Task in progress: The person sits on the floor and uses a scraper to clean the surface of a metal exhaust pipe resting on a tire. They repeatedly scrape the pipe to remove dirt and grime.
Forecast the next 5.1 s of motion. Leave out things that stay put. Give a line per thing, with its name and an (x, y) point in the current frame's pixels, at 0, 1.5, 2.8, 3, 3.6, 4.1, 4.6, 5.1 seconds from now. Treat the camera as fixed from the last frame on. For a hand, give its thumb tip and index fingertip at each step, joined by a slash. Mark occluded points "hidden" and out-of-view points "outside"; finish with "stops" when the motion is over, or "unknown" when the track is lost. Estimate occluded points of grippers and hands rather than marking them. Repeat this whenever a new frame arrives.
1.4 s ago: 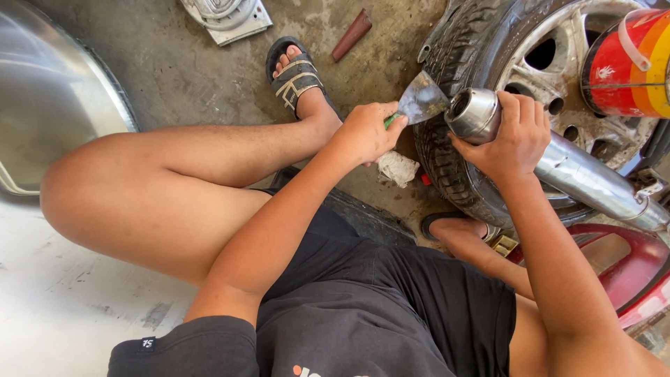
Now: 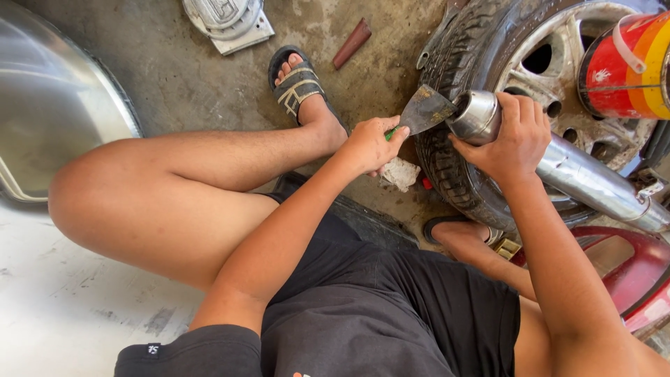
green-handled metal scraper: (420, 113) (428, 95) (426, 103) (424, 108) (432, 96) (402, 109) (424, 99) (431, 93)
shiny metal exhaust pipe: (563, 165) (588, 162) (606, 162) (609, 171) (609, 176) (598, 166) (590, 159) (594, 158)
left hand: (408, 129)/(396, 118) (413, 112)/(408, 96) (407, 131)/(403, 112) (408, 132)/(399, 116) (421, 126)/(412, 105) (391, 123)/(386, 108) (410, 112)/(404, 97) (415, 109)/(414, 88)
right hand: (453, 128)/(497, 98) (474, 131)/(496, 83) (470, 135)/(494, 82) (467, 138)/(490, 87) (464, 130)/(493, 78) (473, 130)/(498, 81) (471, 131)/(495, 81) (472, 130)/(492, 85)

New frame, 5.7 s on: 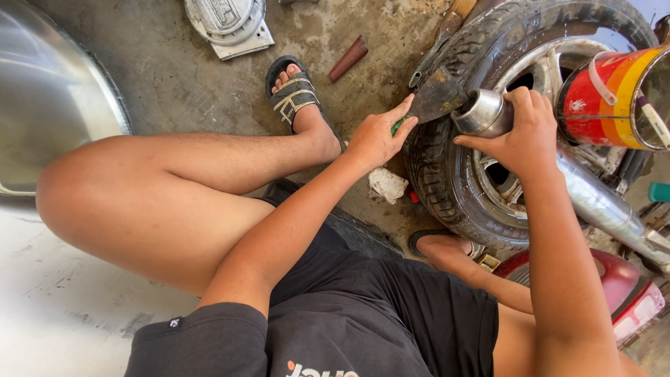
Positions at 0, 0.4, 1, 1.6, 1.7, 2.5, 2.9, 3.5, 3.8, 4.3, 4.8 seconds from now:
green-handled metal scraper: (432, 99) (432, 98) (429, 91) (430, 94) (432, 95) (435, 92) (444, 97) (435, 95) (431, 92) (436, 84) (436, 86)
shiny metal exhaust pipe: (573, 183) (569, 180) (563, 171) (560, 166) (561, 166) (562, 168) (561, 164) (562, 167) (562, 169) (563, 166) (559, 163)
left hand: (413, 118)/(413, 95) (415, 117)/(414, 95) (414, 115)/(414, 85) (413, 121)/(415, 89) (416, 122)/(416, 90) (419, 120)/(417, 87) (421, 119)/(429, 95) (421, 124)/(420, 91) (417, 112)/(416, 88) (416, 104)/(421, 75) (419, 106)/(423, 77)
right hand: (461, 140)/(507, 102) (459, 134)/(500, 90) (465, 133)/(499, 88) (464, 132)/(499, 89) (465, 133)/(498, 88) stops

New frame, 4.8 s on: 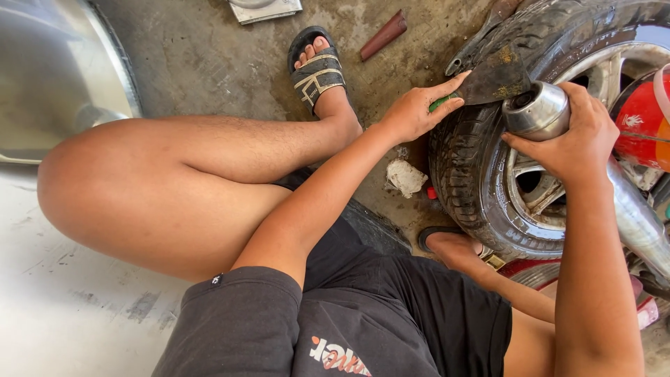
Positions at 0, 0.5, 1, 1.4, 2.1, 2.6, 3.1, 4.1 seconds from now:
green-handled metal scraper: (485, 82) (492, 85) (490, 83) (480, 80) (489, 76) (493, 73) (493, 69) (496, 64)
left hand: (462, 102)/(470, 68) (462, 108)/(475, 74) (470, 102)/(478, 74) (458, 96)/(465, 68) (462, 94)/(473, 64) (465, 85)/(476, 61) (467, 79)/(482, 56) (470, 73)/(477, 55)

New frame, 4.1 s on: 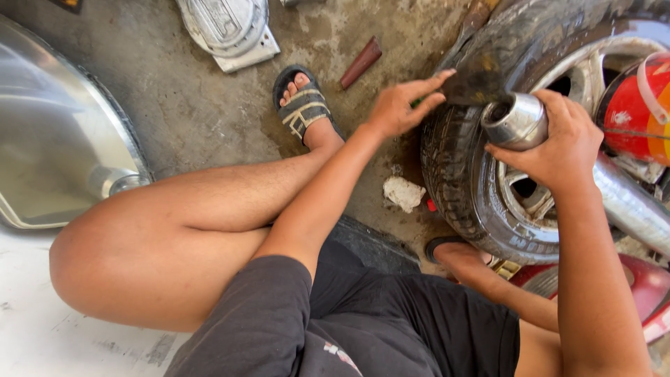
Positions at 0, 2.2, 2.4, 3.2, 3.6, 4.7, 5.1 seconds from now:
green-handled metal scraper: (467, 82) (452, 112) (449, 115) (457, 111) (459, 114) (447, 101) (456, 113)
shiny metal exhaust pipe: (599, 182) (611, 195) (611, 193) (607, 187) (610, 187) (606, 188) (604, 188)
left hand: (442, 94)/(449, 74) (435, 144)/(442, 124) (438, 145)/(444, 119) (443, 144)/(459, 118) (445, 146)/(460, 118) (433, 135)/(450, 108) (443, 142)/(459, 118)

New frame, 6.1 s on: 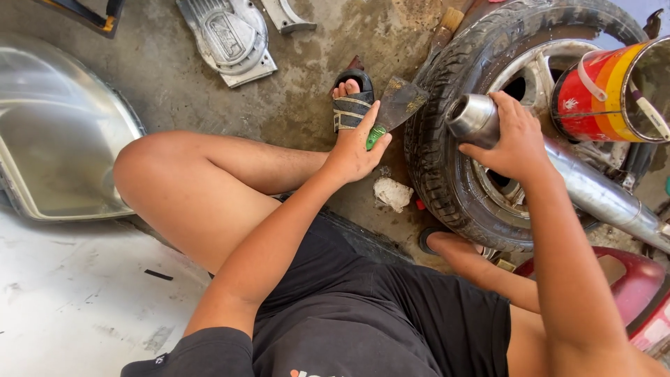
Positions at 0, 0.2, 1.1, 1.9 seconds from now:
green-handled metal scraper: (395, 108) (393, 113) (389, 156) (398, 165)
shiny metal exhaust pipe: (567, 178) (568, 188) (540, 197) (525, 201)
left hand: (390, 134)/(379, 99) (389, 138)/(377, 104) (381, 180)/(380, 154) (395, 178)/(399, 171)
right hand: (460, 147)/(491, 93) (460, 167)/(483, 109) (444, 177)/(478, 133) (426, 173)/(463, 138)

